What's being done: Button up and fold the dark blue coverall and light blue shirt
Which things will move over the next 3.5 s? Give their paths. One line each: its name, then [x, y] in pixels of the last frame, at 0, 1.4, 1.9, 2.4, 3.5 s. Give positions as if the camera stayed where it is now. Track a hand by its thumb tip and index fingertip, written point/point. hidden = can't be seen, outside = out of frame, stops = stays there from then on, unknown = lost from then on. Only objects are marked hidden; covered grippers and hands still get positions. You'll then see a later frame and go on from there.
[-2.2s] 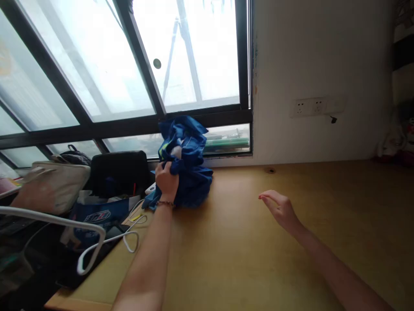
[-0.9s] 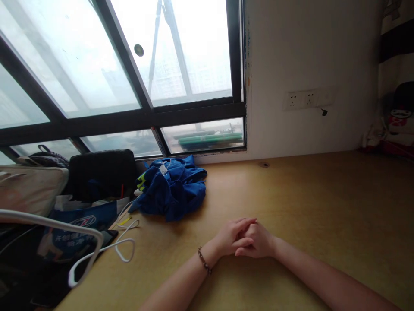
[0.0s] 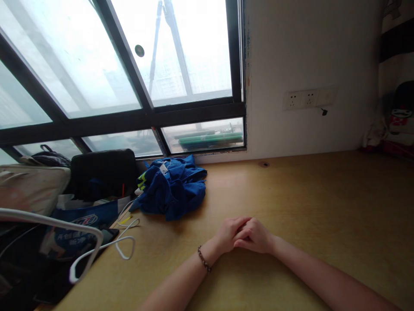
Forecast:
left hand: [251, 232]/[253, 222] [250, 231]/[253, 222] [250, 232]/[253, 222] [251, 233]/[254, 222] [175, 195]/[169, 189]
right hand: [236, 245]/[234, 246] [235, 244]/[234, 245] [235, 245]/[234, 245] [235, 244]/[234, 244] [234, 236]/[243, 240]

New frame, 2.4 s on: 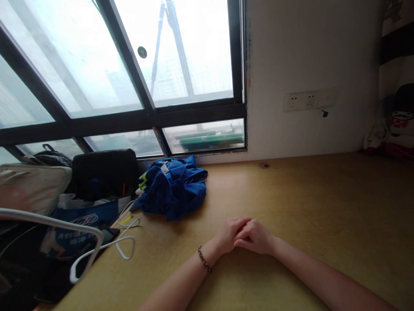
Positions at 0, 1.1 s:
left hand: [251, 233]/[254, 223] [176, 196]/[170, 189]
right hand: [236, 245]/[234, 245] [235, 236]/[244, 241]

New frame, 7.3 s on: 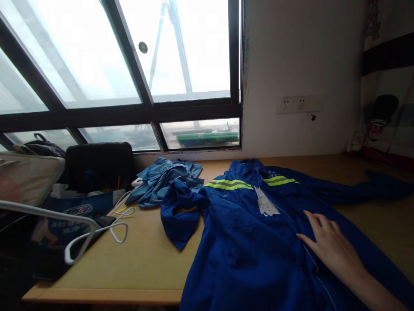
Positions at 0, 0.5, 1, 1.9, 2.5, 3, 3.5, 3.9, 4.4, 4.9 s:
dark blue coverall with reflective stripes: [278, 238] [270, 234] [263, 233] [260, 229] stops
right hand: [301, 236]/[305, 217] [294, 297]/[275, 253] [253, 184]/[251, 178] [253, 193]/[249, 189] [250, 189]/[250, 187] [258, 185]/[256, 183] [257, 184]/[254, 182] [253, 186]/[249, 182] [252, 187]/[247, 186] [253, 185]/[249, 182]

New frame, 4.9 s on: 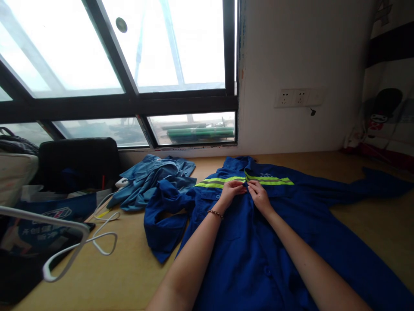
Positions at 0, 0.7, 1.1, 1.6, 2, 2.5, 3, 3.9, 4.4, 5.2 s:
dark blue coverall with reflective stripes: [256, 237] [256, 237] [256, 237] [255, 237] [256, 237] [256, 238] [255, 238] [255, 237] [252, 237] [249, 232]
left hand: [244, 187]/[244, 184] [242, 184]/[240, 185] [242, 184]/[238, 182] [243, 187]/[238, 181] [243, 186]/[243, 181] [245, 187]/[243, 184] [242, 190]/[243, 187] [243, 186]/[243, 185] [242, 183]/[241, 184] [247, 196]/[248, 189]
right hand: [250, 187]/[244, 183] [245, 193]/[239, 191] [250, 189]/[245, 183] [248, 192]/[245, 181] [250, 192]/[245, 180] [249, 193]/[243, 182] [249, 192]/[243, 183] [242, 197]/[244, 193] [244, 207]/[245, 210] [246, 200]/[247, 194]

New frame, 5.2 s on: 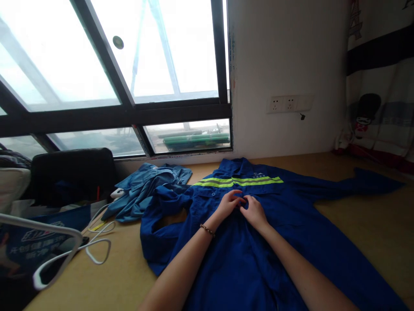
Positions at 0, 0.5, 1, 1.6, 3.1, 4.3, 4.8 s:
left hand: [243, 201]/[244, 194] [244, 209]/[246, 205] [246, 217]/[247, 209] [242, 202]/[241, 201] [239, 205]/[238, 202] [238, 200]/[237, 197] [239, 199]/[238, 198]
right hand: [242, 205]/[242, 199] [253, 191]/[249, 195] [250, 197]/[251, 199] [250, 200]/[251, 194] [245, 208]/[248, 204] [246, 207]/[243, 207] [246, 201]/[242, 197]

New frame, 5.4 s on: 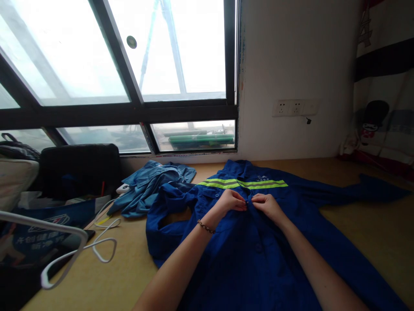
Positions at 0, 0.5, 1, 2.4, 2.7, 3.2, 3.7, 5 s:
dark blue coverall with reflective stripes: [254, 238] [253, 239] [253, 239] [254, 239] [253, 239] [254, 238] [253, 239] [253, 227]
left hand: [247, 205]/[246, 203] [247, 207]/[246, 204] [251, 201]/[247, 205] [249, 208]/[243, 200] [247, 205]/[242, 199] [248, 210]/[243, 200] [247, 211]/[246, 204] [238, 188]/[240, 182]

